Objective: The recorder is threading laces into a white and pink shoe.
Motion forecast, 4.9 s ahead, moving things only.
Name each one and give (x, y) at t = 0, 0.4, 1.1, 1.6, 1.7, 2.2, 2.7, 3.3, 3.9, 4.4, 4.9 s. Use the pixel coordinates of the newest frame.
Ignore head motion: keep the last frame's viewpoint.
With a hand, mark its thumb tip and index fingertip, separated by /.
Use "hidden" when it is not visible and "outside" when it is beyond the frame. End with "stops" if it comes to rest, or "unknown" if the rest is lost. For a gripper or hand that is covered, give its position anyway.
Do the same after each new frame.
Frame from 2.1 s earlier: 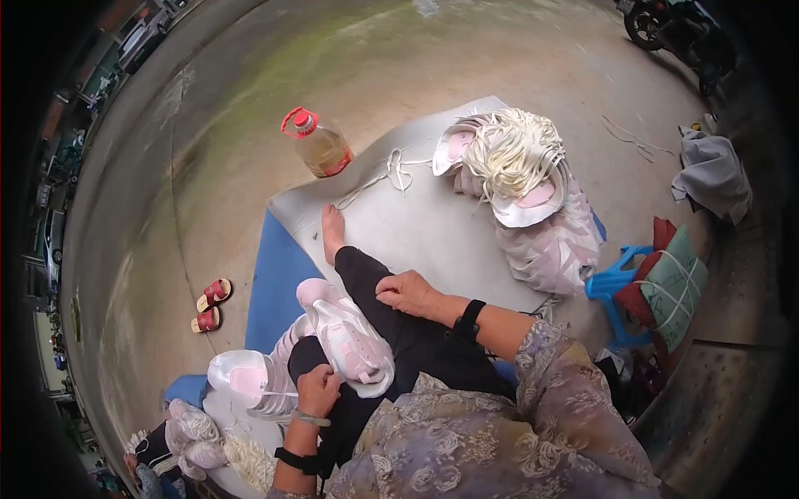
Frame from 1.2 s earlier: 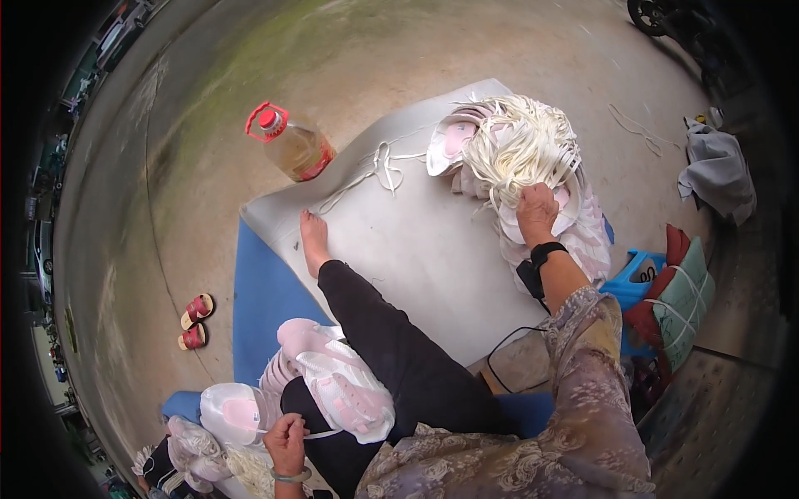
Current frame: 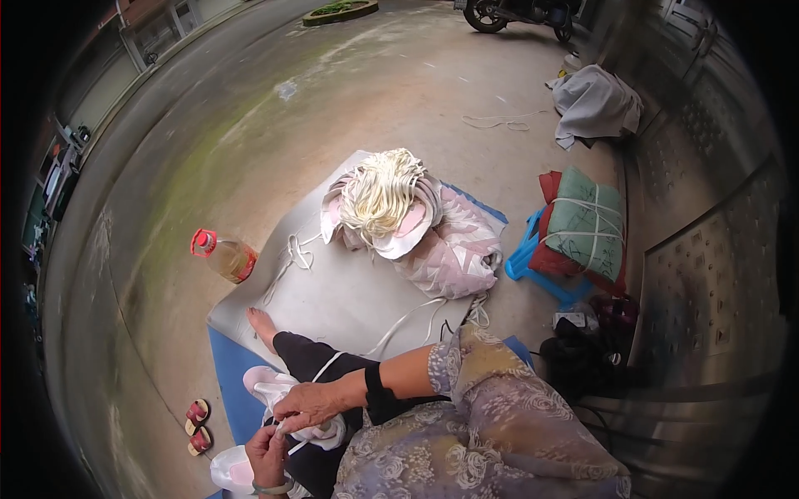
white flat shoelace: (285, 423) (290, 396) (303, 418) (271, 418) (271, 415) (273, 412) (269, 416) (285, 398) stops
white cord linking shoe uppers: (295, 449) (298, 449) (261, 459) (292, 450) (291, 449) (291, 449) (290, 452) (259, 465) stops
left hand: (280, 432)/(283, 434) (285, 445)/(290, 449) (304, 421)/(303, 421) (273, 419)/(273, 418) (273, 417)/(272, 414) (273, 415)/(272, 410) (275, 423)/(274, 423) (289, 408)/(277, 408) (290, 401)/(279, 398) stops
right hand: (290, 433)/(285, 420) (299, 357)/(306, 355) (304, 425)/(302, 421) (284, 421)/(279, 417) (284, 417)/(279, 413) (283, 411)/(279, 408) (286, 417)/(282, 414) (293, 391)/(297, 390) stops

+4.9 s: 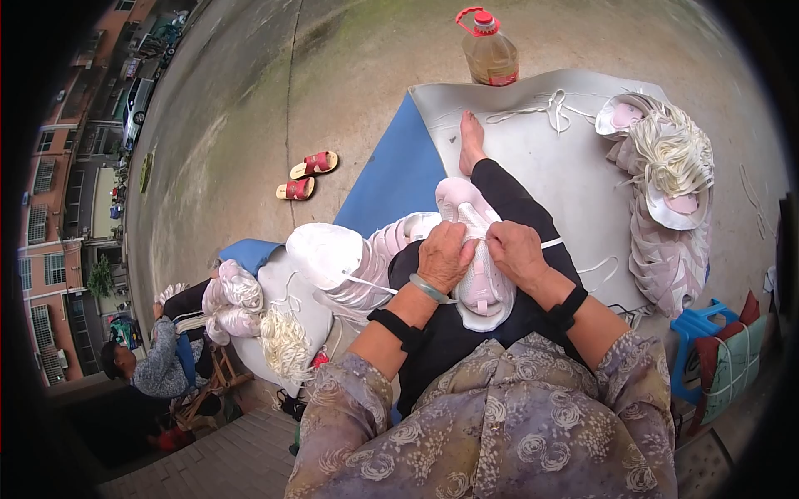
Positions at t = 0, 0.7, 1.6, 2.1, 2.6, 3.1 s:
left hand: (474, 242)/(465, 231) (466, 252)/(459, 240) (461, 252)/(457, 241) (462, 252)/(458, 240) (466, 251)/(460, 239) (467, 242)/(460, 242)

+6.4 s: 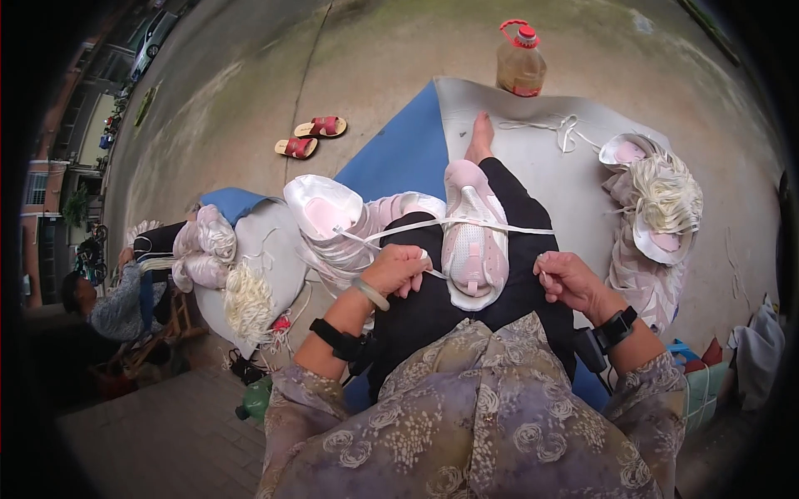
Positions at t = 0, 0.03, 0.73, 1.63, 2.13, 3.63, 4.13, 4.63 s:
white flat shoelace: (473, 221) (472, 221) (474, 224) (465, 220) (475, 224) (476, 222) (499, 216) (506, 214)
left hand: (424, 260)/(427, 270) (434, 254)/(438, 264) (448, 218)/(446, 229) (446, 223)/(447, 230) (450, 219)/(445, 230) (437, 240)/(438, 220) (439, 242)/(440, 226) (449, 236)/(448, 221)
right hand: (542, 259)/(543, 271) (529, 256)/(531, 267) (499, 227)/(501, 227) (490, 225)/(493, 215) (553, 192)/(540, 200) (559, 184)/(548, 192) (458, 249)/(464, 237) (461, 233)/(474, 224)

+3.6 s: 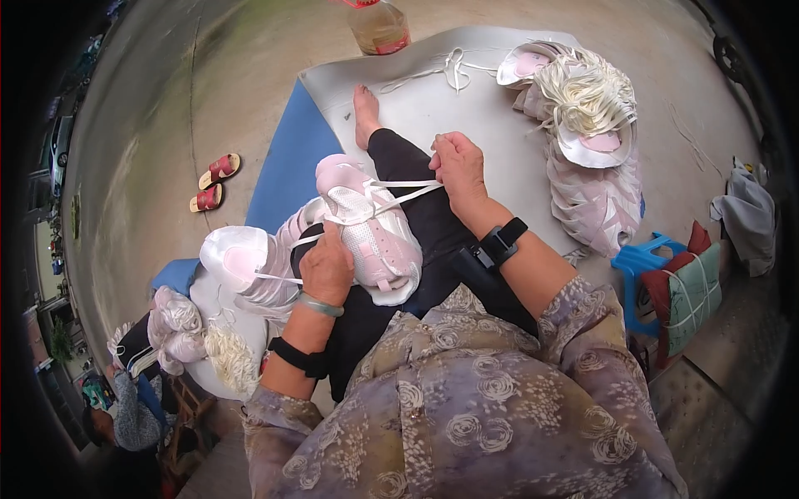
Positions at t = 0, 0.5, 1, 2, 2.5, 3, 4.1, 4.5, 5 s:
white and pink shoe upper: (370, 232) (356, 225) (358, 233) (359, 236) (361, 239) (352, 235) (350, 220) (355, 244) (356, 240)
white flat shoelace: (368, 215) (395, 195) (407, 187) (406, 184) (405, 180) (406, 182) (407, 184) (411, 204) (350, 235)
left hand: (340, 246)/(333, 226) (342, 249)/(337, 232) (352, 237)/(345, 222) (355, 243)/(348, 226) (356, 244)/(346, 229) (351, 243)/(349, 229) (357, 237)/(352, 227) (361, 244)/(351, 244) (440, 366)/(437, 347)
right hand: (445, 135)/(436, 148) (361, 250)/(361, 236) (360, 231)/(368, 217) (366, 234)/(373, 217) (370, 227)/(372, 213) (367, 241)/(372, 238) (371, 235)/(373, 232) (535, 241)/(545, 244) (311, 334)/(316, 327)

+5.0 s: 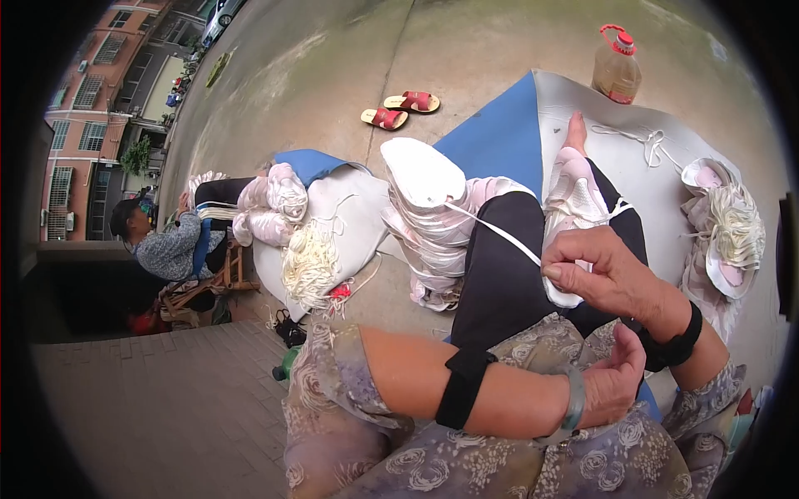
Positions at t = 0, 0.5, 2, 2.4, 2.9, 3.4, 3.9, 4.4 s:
left hand: (601, 365)/(609, 346) (572, 448)/(600, 425) (591, 466)/(603, 441) (589, 464)/(598, 439) (597, 453)/(609, 424) (607, 447)/(620, 415) (618, 441)/(629, 412) (620, 442)/(629, 419)
right hand: (556, 268)/(557, 266) (457, 375)/(447, 368) (498, 329)/(516, 335) (487, 362)/(487, 335) (500, 344)/(481, 303) (515, 345)/(480, 307) (515, 315)/(494, 290) (527, 320)/(504, 306)

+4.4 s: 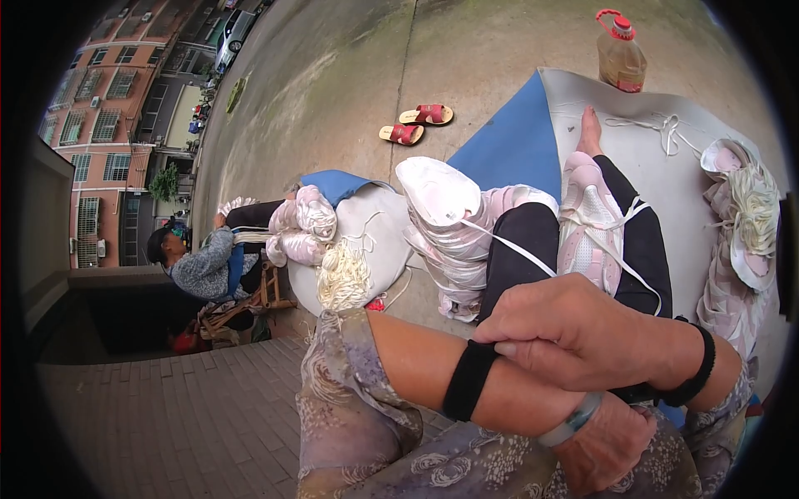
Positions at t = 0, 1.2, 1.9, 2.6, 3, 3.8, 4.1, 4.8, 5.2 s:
left hand: (622, 458)/(632, 434) (674, 385)/(680, 378) (535, 119)/(538, 124) (677, 289)/(674, 291) (668, 348)/(684, 308) (676, 442)/(705, 418) (665, 443)/(699, 421) (571, 259)/(559, 244) (570, 251)/(559, 240)
right hand: (510, 348)/(488, 335) (519, 276)/(498, 269) (522, 250)/(512, 245) (697, 125)/(686, 134) (624, 248)/(639, 241) outside outside (609, 267)/(625, 249) (603, 258)/(616, 234)

